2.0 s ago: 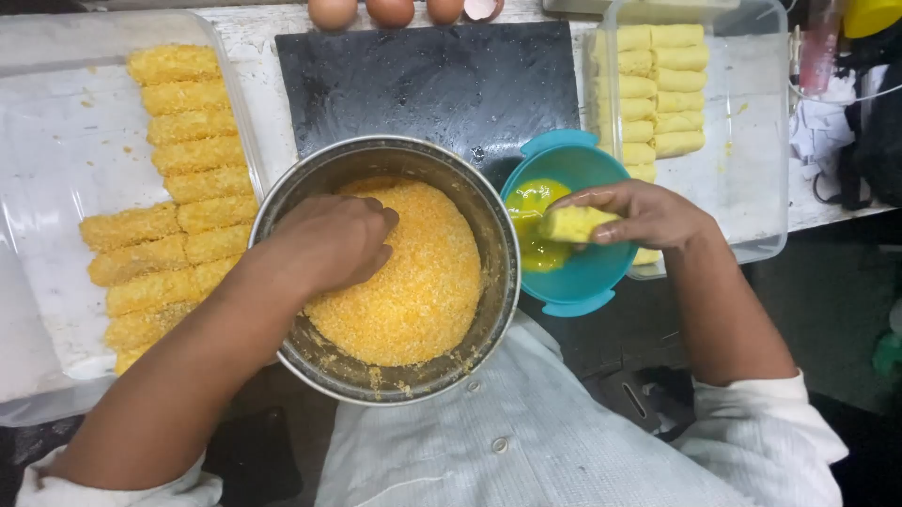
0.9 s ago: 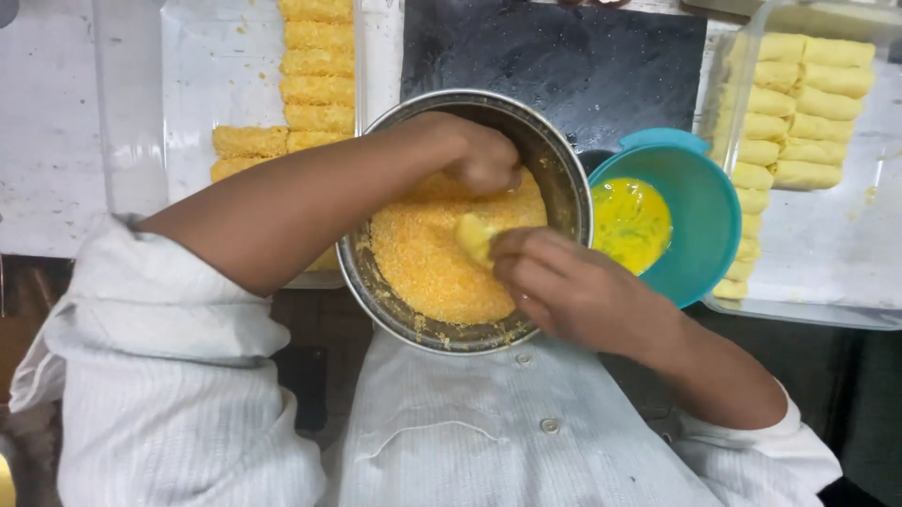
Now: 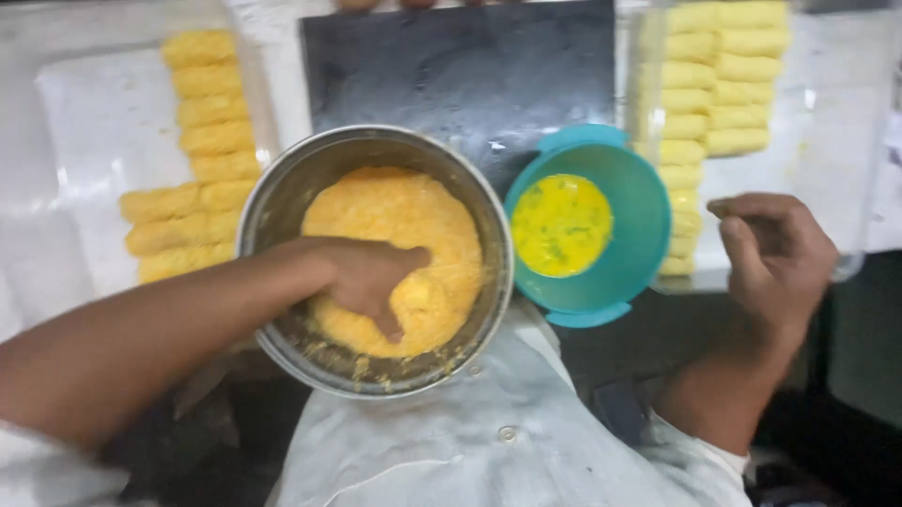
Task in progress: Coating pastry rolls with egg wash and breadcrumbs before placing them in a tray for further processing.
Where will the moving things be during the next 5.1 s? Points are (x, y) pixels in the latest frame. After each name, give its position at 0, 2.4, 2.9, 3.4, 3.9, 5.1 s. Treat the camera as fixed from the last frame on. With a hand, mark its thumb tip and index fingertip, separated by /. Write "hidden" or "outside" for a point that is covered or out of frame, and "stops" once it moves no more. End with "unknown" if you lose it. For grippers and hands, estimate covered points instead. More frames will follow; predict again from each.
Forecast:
pastry roll: (419, 299) (168, 181) (162, 176) (155, 170) stops
pastry roll: (736, 141) hidden (556, 208) (554, 214) (558, 209) (566, 232)
left hand: (396, 340)/(431, 250) (127, 209)/(172, 150) (256, 194)/(275, 202) (414, 241)/(392, 222) (412, 243)/(391, 227) (401, 235)/(387, 216)

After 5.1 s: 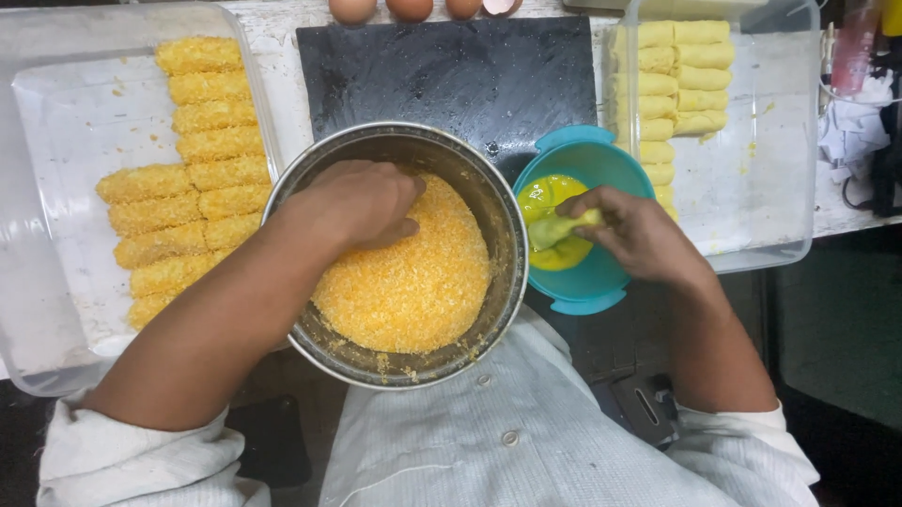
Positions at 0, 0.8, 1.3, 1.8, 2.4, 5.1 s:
pastry roll: (562, 225) (509, 254) (418, 297) (425, 288) (414, 230) (161, 177)
pastry roll: (699, 123) (699, 123) (699, 123) (699, 123) (703, 119) (739, 171)
left hand: (413, 231)/(395, 215) (415, 206)/(418, 204) (494, 267)/(495, 258) (420, 335)/(455, 274) (441, 273)/(444, 201) (141, 192)/(128, 107)
right hand: (576, 233)/(567, 213) (528, 273)/(523, 263) (603, 279)/(602, 274) (735, 177)/(735, 163) (699, 150)/(710, 104) (748, 142)/(732, 136)

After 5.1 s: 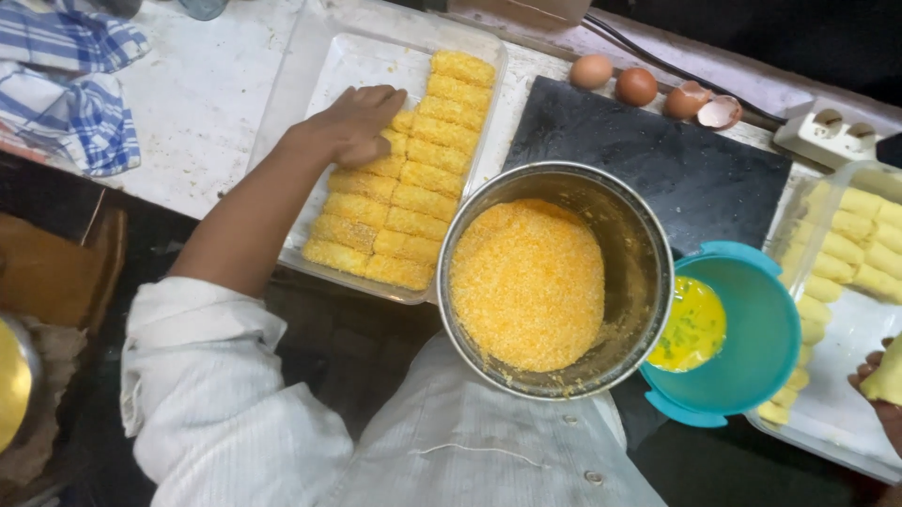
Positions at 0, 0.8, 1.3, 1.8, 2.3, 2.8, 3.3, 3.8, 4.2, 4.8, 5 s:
pastry roll: (383, 141) (378, 113) stops
pastry roll: (886, 375) (893, 353) outside (882, 343) (858, 345) (853, 350) (845, 339) (850, 340) outside (740, 301) (711, 300)
left hand: (377, 145)/(401, 87) (606, 274)/(578, 266) (606, 260)/(573, 256) (595, 257)/(569, 250) (591, 254)/(577, 243) (589, 260)/(574, 245) (585, 255)/(570, 244) (585, 250)/(565, 252) (581, 257)/(571, 251) (587, 274)/(582, 262) (579, 259)/(569, 255)
right hand: outside/(892, 336) (890, 351)/(891, 341) (886, 344)/outside (871, 350)/(859, 331) (848, 349)/(856, 331) (845, 352)/(868, 343) (831, 343)/(870, 328) (831, 341)/(851, 330) (895, 354)/outside (731, 322)/(735, 285) (686, 340)/(697, 310)

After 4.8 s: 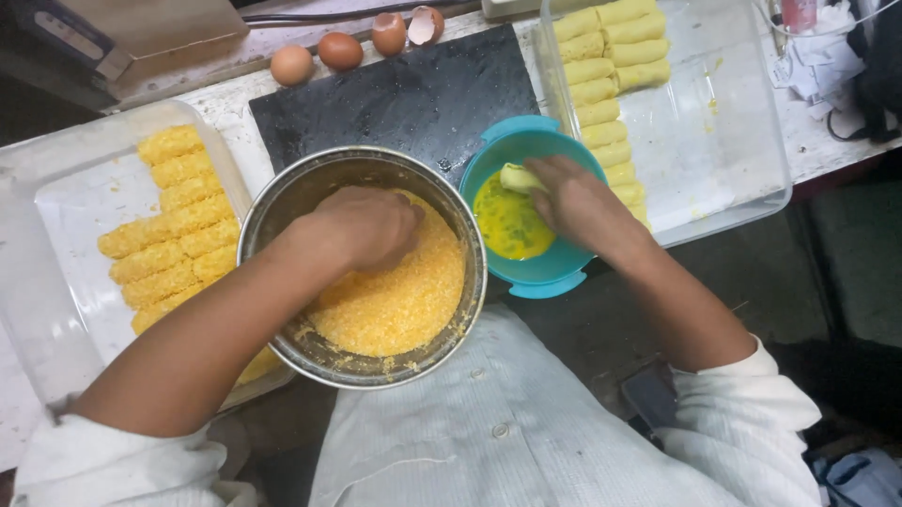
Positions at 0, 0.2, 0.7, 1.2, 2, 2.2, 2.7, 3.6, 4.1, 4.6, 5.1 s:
pastry roll: (523, 180) (508, 195) (502, 210) (519, 233) (521, 228) (519, 225) (513, 230) (503, 224) (507, 220) (508, 212) (508, 209)
left hand: (403, 245)/(400, 234) (395, 234)/(392, 233) (397, 221)/(383, 230) (402, 217)/(381, 228) (397, 203)/(371, 220) (393, 194)/(368, 209) (404, 200)/(380, 210) (392, 246)/(392, 248) (382, 228)/(375, 245) (382, 225)/(375, 242) (373, 224)/(365, 240)
right hand: (536, 198)/(521, 165) (521, 234)/(512, 205) (511, 231)/(507, 198) (533, 242)/(523, 211) (553, 230)/(528, 207) (548, 231)/(529, 207) (538, 241)/(520, 215) (535, 242)/(529, 232) (523, 233)/(506, 209) (528, 229)/(519, 202) (530, 226)/(523, 203)

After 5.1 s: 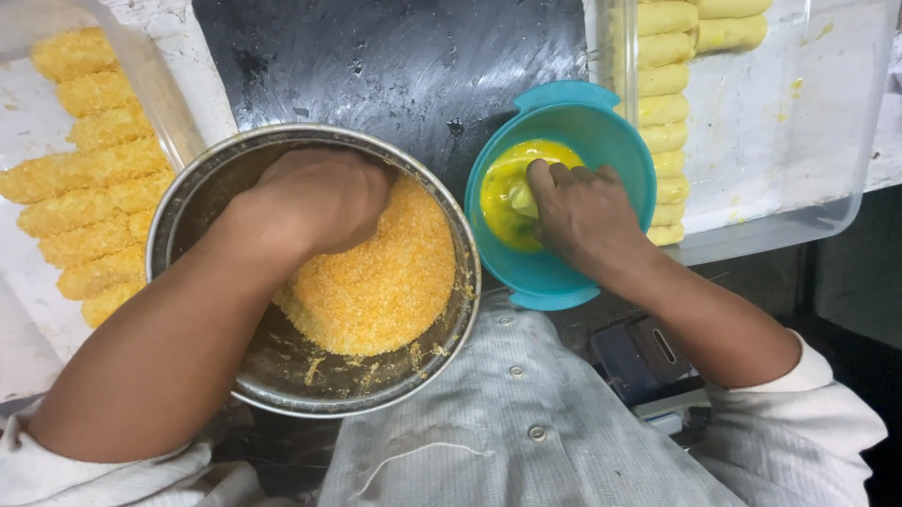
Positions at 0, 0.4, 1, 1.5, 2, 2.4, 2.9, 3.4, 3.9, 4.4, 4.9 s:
pastry roll: (526, 199) (526, 224) (522, 218) (538, 215) (556, 212) (538, 215) (510, 226) (567, 202) (631, 204) (612, 202) (518, 275)
left hand: (357, 210)/(346, 224) (364, 210)/(355, 216) (366, 211)/(358, 217) (371, 211)/(366, 213) (344, 213)/(350, 229) (364, 206)/(356, 215) (362, 206)/(353, 214) (359, 207)/(353, 212) (357, 203)/(349, 207) (324, 213)/(333, 229) (330, 215)/(345, 204)
right hand: (548, 223)/(545, 196) (537, 254)/(543, 198) (528, 244)/(521, 210) (538, 237)/(548, 227) (579, 231)/(537, 196) (556, 242)/(518, 221) (520, 243)/(507, 219) (600, 195)/(587, 164) (670, 231)/(667, 175) (606, 215)/(606, 184) (593, 254)/(555, 240)

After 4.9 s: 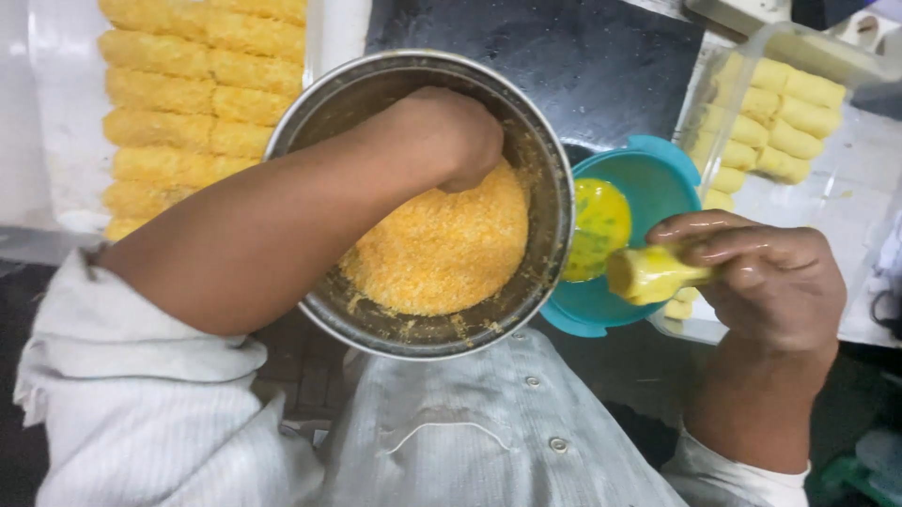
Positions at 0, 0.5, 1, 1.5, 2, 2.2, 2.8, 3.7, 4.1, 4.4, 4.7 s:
pastry roll: (660, 272) (437, 270) (475, 294) (466, 295) (500, 295) (498, 292) (478, 246) outside outside outside outside
left hand: (447, 167)/(452, 166) (504, 171)/(473, 165) (499, 255)/(505, 246) (453, 318)/(468, 258) (530, 260)/(500, 252) (524, 258)/(483, 256) (445, 253)/(453, 235) outside outside outside (187, 6)/outside
right hand: (724, 277)/(688, 256) (565, 312)/(542, 313) (639, 278)/(631, 268) (629, 284)/(623, 265) (629, 297)/(625, 271) (626, 295)/(623, 271) (620, 275)/(616, 258) (601, 265)/(599, 251) (604, 267)/(605, 246) (622, 256)/(622, 244) (669, 244)/(672, 235)

